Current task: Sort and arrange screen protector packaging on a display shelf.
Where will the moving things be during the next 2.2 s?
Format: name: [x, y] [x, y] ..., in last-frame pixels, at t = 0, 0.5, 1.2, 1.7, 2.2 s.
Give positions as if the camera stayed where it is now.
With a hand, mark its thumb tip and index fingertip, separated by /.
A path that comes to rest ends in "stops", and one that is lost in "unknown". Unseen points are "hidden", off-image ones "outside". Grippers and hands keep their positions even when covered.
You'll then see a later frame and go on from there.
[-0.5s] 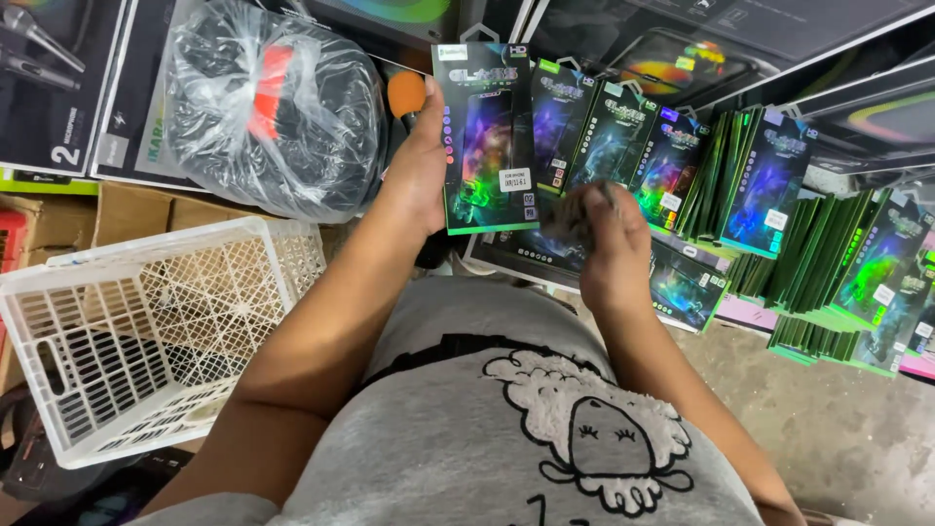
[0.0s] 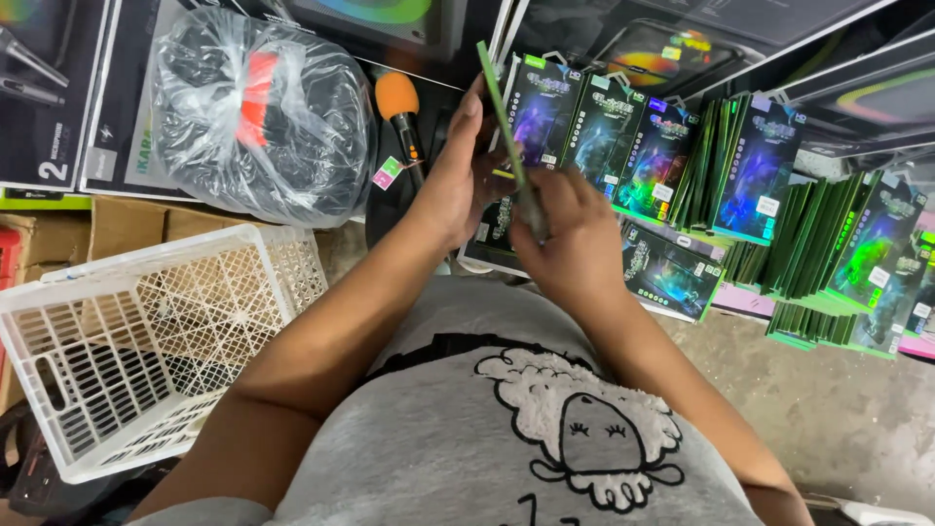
black and green screen protector package: [503, 120] [531, 176] [498, 142] [530, 135] [614, 165]
crumpled gray cleaning cloth: [529, 209] [567, 115] [500, 177] [563, 239] [601, 264]
left hand: [472, 100]/[481, 84] [484, 125]/[573, 175] [439, 98]/[538, 107] [522, 113]/[507, 83] [579, 194]/[573, 141]
right hand: [519, 213]/[533, 173] [575, 132]/[553, 73] [487, 257]/[458, 228] [535, 237]/[536, 207] [629, 237]/[613, 234]

